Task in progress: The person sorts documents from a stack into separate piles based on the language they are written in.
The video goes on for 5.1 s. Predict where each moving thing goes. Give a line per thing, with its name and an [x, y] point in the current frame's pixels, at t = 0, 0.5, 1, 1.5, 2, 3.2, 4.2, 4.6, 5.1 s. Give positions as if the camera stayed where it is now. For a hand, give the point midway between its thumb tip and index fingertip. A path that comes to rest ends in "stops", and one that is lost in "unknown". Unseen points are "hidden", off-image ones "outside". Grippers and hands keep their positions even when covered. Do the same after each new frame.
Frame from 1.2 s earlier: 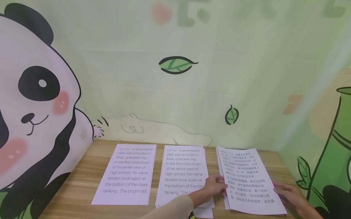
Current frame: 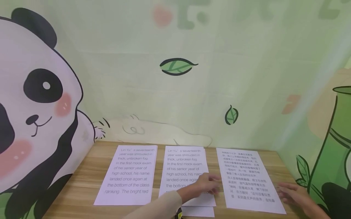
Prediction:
white sheet with English text: [186, 174] [186, 174] [186, 174] [186, 174] [186, 174] [187, 176] [172, 169] [159, 169] [144, 169]
left hand: [214, 177] [192, 173] [164, 169] [157, 174] [159, 176] [162, 177] [148, 174] [135, 174] [122, 173]
right hand: [267, 181] [255, 175] [234, 175] [219, 173] [210, 177] [204, 177] [192, 175] [179, 174] [166, 172]

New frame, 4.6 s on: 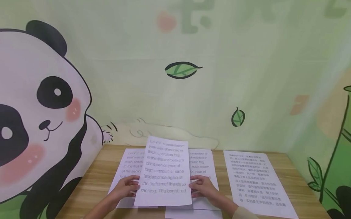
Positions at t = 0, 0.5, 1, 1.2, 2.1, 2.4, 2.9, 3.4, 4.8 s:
white sheet with English text: [166, 172] [151, 171] [141, 173] [138, 174] stops
white sheet with English text: [200, 173] [200, 173] [200, 173] [200, 173] [200, 173] [200, 173] [200, 173] [200, 173] [198, 182]
left hand: [142, 177] [129, 176] [118, 178] [116, 178] [131, 172] [148, 174] [164, 176] [168, 177] [171, 179]
right hand: [186, 177] [172, 175] [161, 176] [159, 176] [179, 178] [197, 178] [214, 177] [215, 179] [215, 180]

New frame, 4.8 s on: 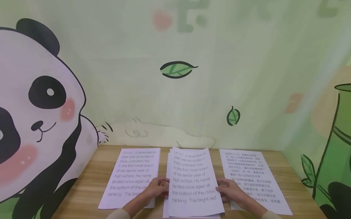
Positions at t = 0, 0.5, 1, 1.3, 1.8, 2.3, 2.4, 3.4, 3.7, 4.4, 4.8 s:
white sheet with English text: [194, 181] [192, 181] [183, 177] [176, 175] [161, 172] [145, 171] [142, 171] [135, 178] stops
left hand: [168, 179] [165, 178] [158, 174] [152, 172] [137, 170] [124, 169] [122, 170] [114, 173] [110, 173] [132, 168] [150, 174]
right hand: [211, 179] [210, 178] [203, 176] [197, 174] [182, 173] [167, 170] [165, 171] [158, 177] [159, 176] [194, 176] [209, 175]

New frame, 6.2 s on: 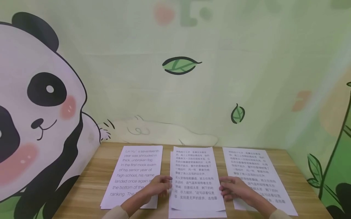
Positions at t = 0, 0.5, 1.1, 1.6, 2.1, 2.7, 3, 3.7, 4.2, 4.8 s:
white sheet with Chinese text: [196, 178] [198, 180] [197, 182] [199, 179] [208, 176] [227, 175] [237, 175] [259, 179] [260, 179] [256, 179]
left hand: [170, 177] [172, 178] [170, 178] [172, 176] [180, 174] [199, 170] [207, 170] [229, 170] [229, 171] [224, 173]
right hand: [215, 176] [210, 178] [211, 179] [217, 177] [226, 177] [245, 177] [253, 178] unknown

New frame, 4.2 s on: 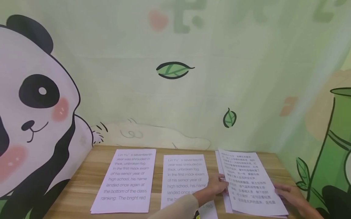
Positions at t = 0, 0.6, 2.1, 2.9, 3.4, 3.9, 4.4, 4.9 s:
left hand: [221, 174] [216, 176] [161, 181] [163, 179] [164, 179] [162, 175] [167, 174] [166, 169]
right hand: [263, 182] [266, 183] [214, 180] [207, 181] [205, 177] [207, 174] [209, 172] [208, 171]

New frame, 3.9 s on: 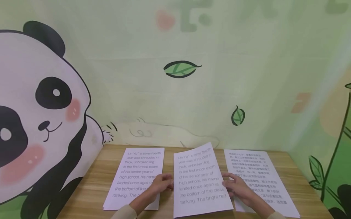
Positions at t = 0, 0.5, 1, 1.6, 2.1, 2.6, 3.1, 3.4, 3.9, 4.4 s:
white sheet with English text: [200, 181] [201, 181] [198, 178] [189, 177] [179, 178] [163, 177] [147, 172] [140, 173] [138, 180] [138, 179]
left hand: [171, 173] [175, 172] [174, 167] [164, 164] [155, 165] [141, 167] [127, 164] [120, 165] [119, 170] [119, 169]
right hand: [216, 173] [218, 171] [217, 169] [208, 172] [199, 172] [183, 172] [169, 168] [162, 167] [159, 173] [160, 174]

